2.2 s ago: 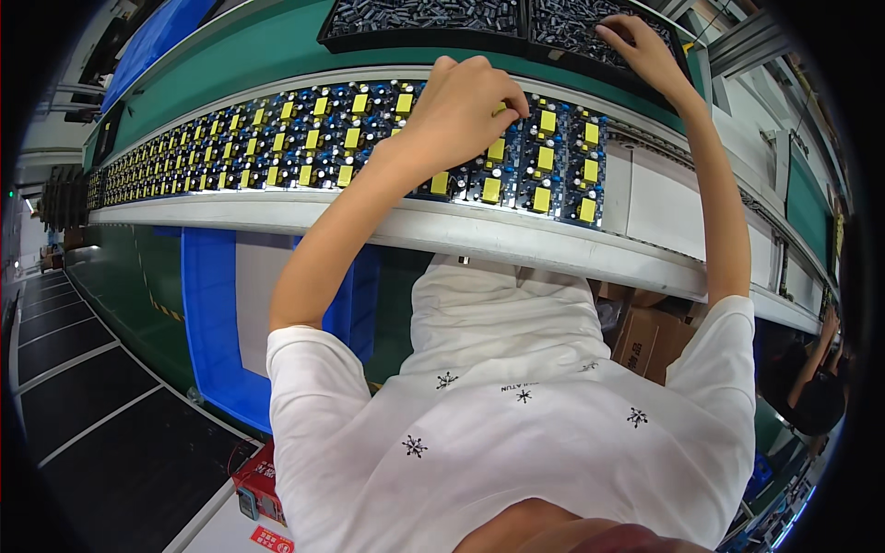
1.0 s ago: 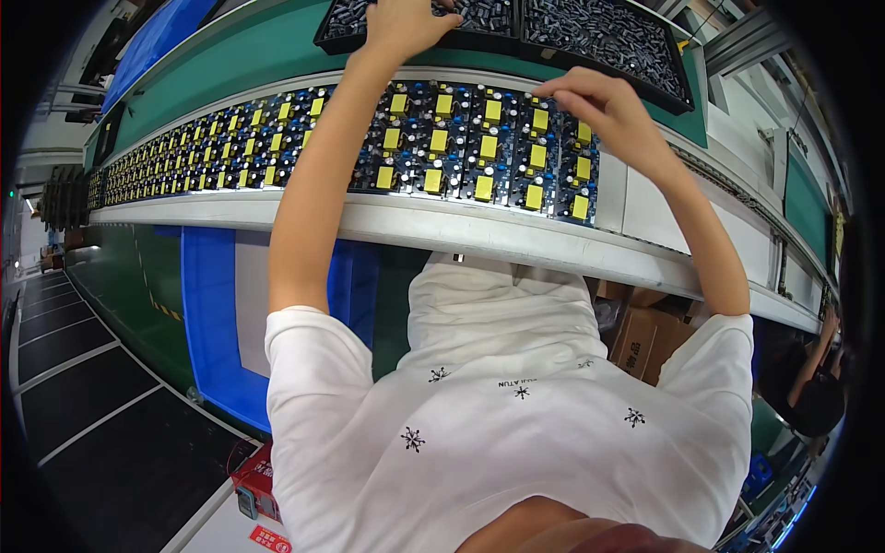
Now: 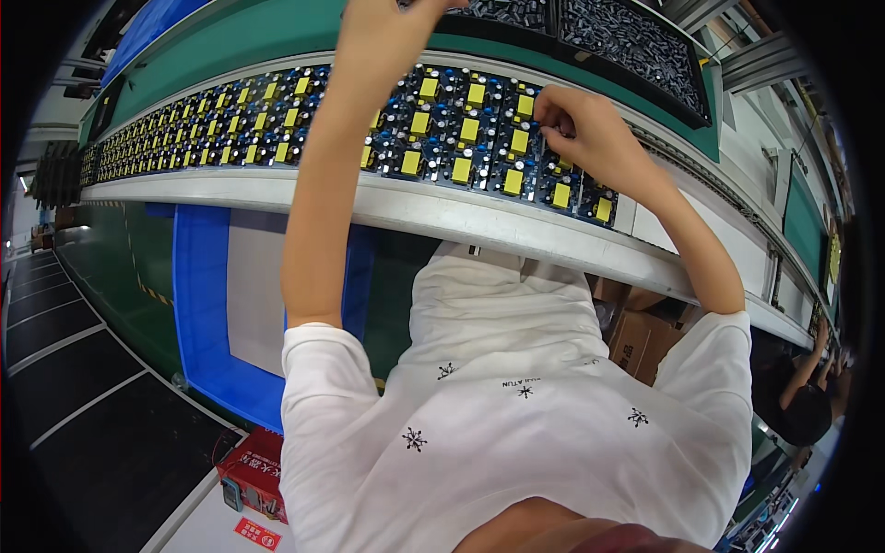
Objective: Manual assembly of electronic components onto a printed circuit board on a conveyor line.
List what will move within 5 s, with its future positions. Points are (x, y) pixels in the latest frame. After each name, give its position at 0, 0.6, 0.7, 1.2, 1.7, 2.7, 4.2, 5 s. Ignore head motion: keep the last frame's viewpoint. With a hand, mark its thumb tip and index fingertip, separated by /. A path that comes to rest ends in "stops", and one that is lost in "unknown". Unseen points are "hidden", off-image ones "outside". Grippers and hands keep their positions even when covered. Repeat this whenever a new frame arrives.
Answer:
small black capacitor: hidden (491, 106) (490, 108) (493, 121) (516, 124) hidden hidden hidden
small black capacitor: hidden hidden hidden hidden hidden hidden (570, 151) (537, 167)
small black capacitor: hidden hidden hidden hidden hidden hidden (473, 86) (476, 141)
left hand: outside (495, 120)/(489, 102) (493, 122)/(488, 105) (493, 133)/(492, 117) (512, 127)/(513, 118) (533, 141)/(527, 133) (471, 98)/(481, 82) (473, 151)/(474, 135)
right hand: (548, 131)/(545, 118) (543, 132)/(541, 118) (544, 129)/(543, 116) (542, 128)/(543, 115) (548, 114)/(555, 103) (640, 34)/(633, 40) (578, 156)/(572, 147) (547, 172)/(548, 159)

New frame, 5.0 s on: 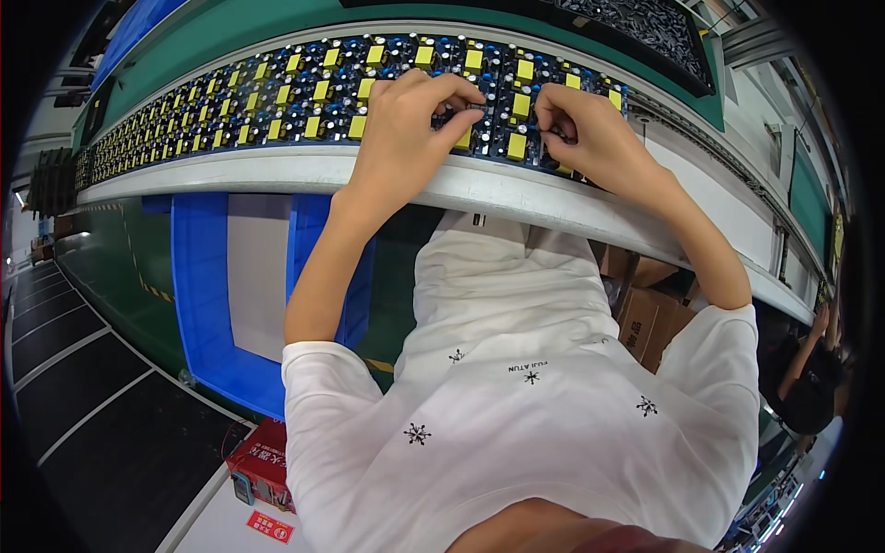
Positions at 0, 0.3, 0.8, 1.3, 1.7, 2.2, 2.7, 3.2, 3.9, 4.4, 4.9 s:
small black capacitor: (477, 106) (486, 108) (493, 107) (531, 137) (532, 138) hidden hidden hidden hidden hidden hidden
small black capacitor: hidden hidden hidden hidden hidden (610, 15) (602, 71) (594, 76) (587, 76) (590, 79) (579, 78)
small black capacitor: hidden hidden hidden hidden hidden hidden hidden hidden (530, 38) (540, 55) (556, 54)
left hand: (474, 116)/(475, 101) (479, 116)/(481, 103) (491, 113)/(488, 100) (525, 140)/(512, 133) (528, 143)/(518, 137) (532, 124)/(528, 115) outside outside (533, 40)/(537, 32) (540, 60)/(541, 49) (552, 60)/(547, 51)
right hand: (552, 138)/(553, 124) (550, 135)/(551, 121) (545, 136)/(542, 119) (605, 3)/(610, 5) (608, 5)/(607, 7) (629, 15)/(623, 13) (605, 75)/(601, 70) (602, 80)/(598, 70) (588, 78)/(594, 64) stops

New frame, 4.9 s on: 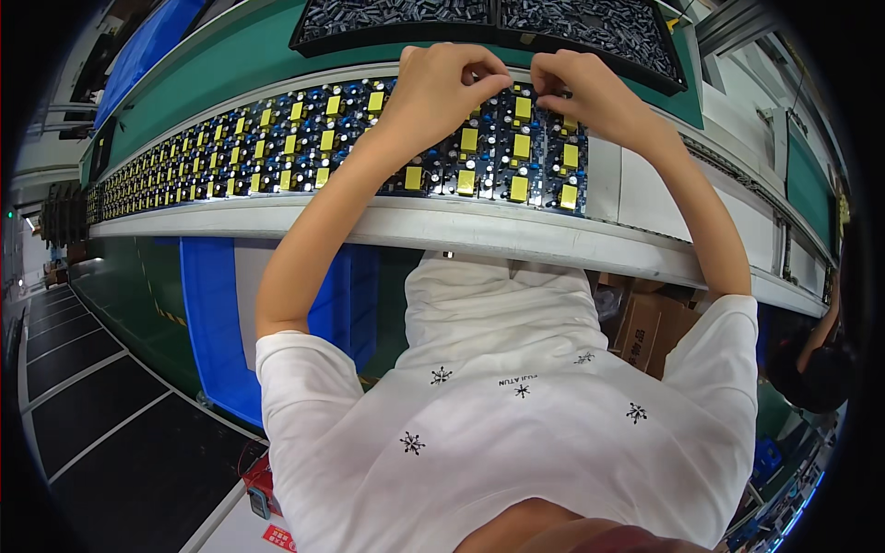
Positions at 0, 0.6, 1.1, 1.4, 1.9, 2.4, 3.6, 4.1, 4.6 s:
small black capacitor: hidden hidden hidden (579, 22) (563, 97) (542, 128) hidden hidden hidden
small black capacitor: hidden hidden hidden hidden hidden hidden (504, 107) (540, 140) (542, 143)
left hand: (502, 85)/(498, 75) (535, 100)/(536, 102) (543, 107)/(543, 104) (546, 102)/(543, 100) outside outside (507, 115)/(506, 108) (537, 146)/(528, 140) (537, 146)/(530, 140)
right hand: (543, 99)/(549, 83) (554, 19)/(555, 15) outside/(568, 3) (596, 14)/(588, 15) (567, 104)/(564, 95) (550, 133)/(550, 125) (557, 97)/(555, 87) (557, 19)/(558, 19) (574, 0)/(576, 5)

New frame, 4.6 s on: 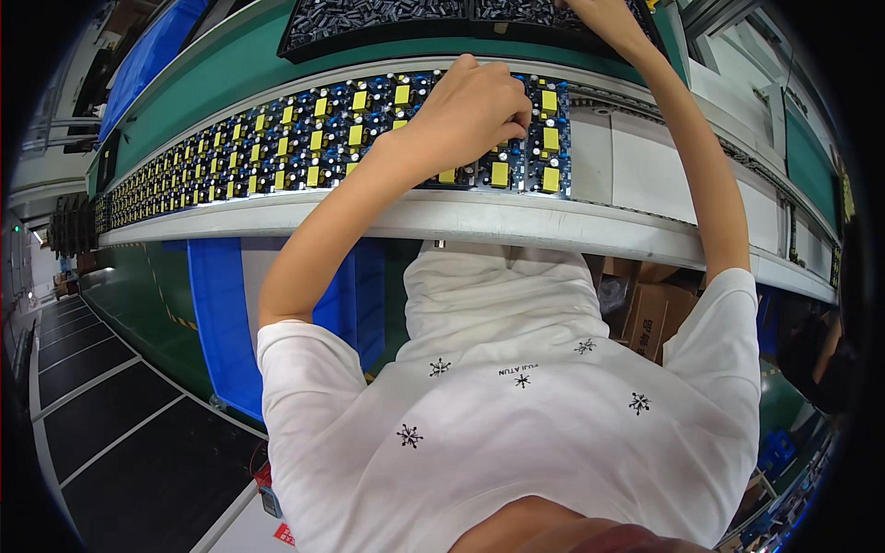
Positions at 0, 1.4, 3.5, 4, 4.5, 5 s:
small black capacitor: hidden (452, 14) (527, 168) hidden hidden hidden
left hand: (519, 132)/(512, 127) (447, 12)/(453, 4) (516, 170)/(518, 165) (514, 166)/(521, 165) (516, 166)/(531, 162) (485, 52)/(485, 45)
right hand: outside (556, 146)/(547, 130) (540, 8)/(542, 11) outside outside (575, 74)/(577, 70)

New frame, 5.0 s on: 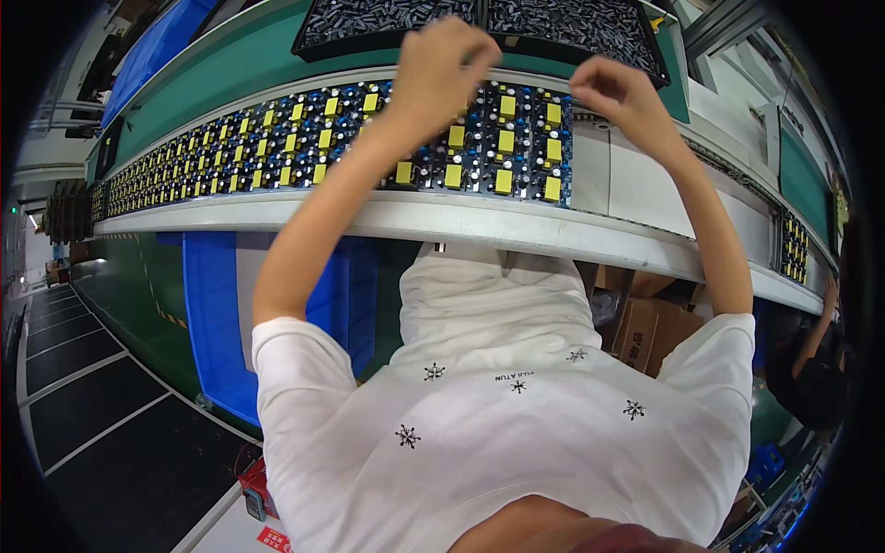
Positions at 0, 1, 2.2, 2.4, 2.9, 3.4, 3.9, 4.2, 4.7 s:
small black capacitor: (571, 88) (574, 174) (569, 177) hidden hidden hidden hidden hidden hidden
small black capacitor: hidden hidden (541, 128) (550, 132) (573, 184) (577, 181) hidden hidden hidden
small black capacitor: hidden hidden hidden hidden hidden hidden hidden (579, 88) (586, 128)
left hand: (492, 63)/(492, 56) (454, 13)/(453, 9) (540, 141)/(542, 126) (545, 140)/(541, 131) (567, 183)/(569, 184) (568, 180)/(571, 180) (573, 185)/(576, 183) (477, 15)/(479, 8) (469, 13)/(467, 2)
right hand: (576, 87)/(578, 84) (583, 181)/(582, 168) (575, 182)/(578, 167) (579, 167)/(585, 154) (542, 16)/(550, 19) (560, 4)/(560, 9) (579, 2)/(576, 11) (589, 82)/(579, 76) (592, 134)/(588, 124)

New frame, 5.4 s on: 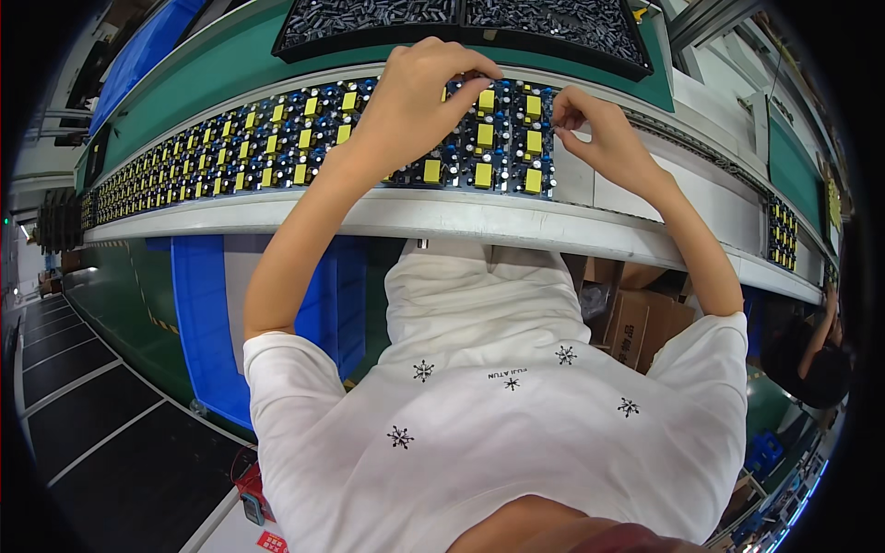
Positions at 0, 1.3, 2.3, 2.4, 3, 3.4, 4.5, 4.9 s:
small black capacitor: hidden hidden (558, 48) (563, 71) (557, 101) (555, 97) hidden hidden
small black capacitor: hidden hidden hidden hidden hidden (481, 36) (555, 103) (555, 102)
left hand: (484, 85)/(492, 75) (545, 134)/(548, 140) (486, 35)/(483, 28) (425, 0)/outside outside (477, 44)/(482, 31) (551, 106)/(547, 101) (549, 103)/(546, 101)
right hand: (561, 133)/(560, 119) (503, 5)/(507, 5) (567, 48)/(552, 38) (571, 71)/(557, 61) (564, 107)/(559, 96) (562, 99)/(559, 88) (573, 92)/(569, 74) (573, 91)/(569, 75)

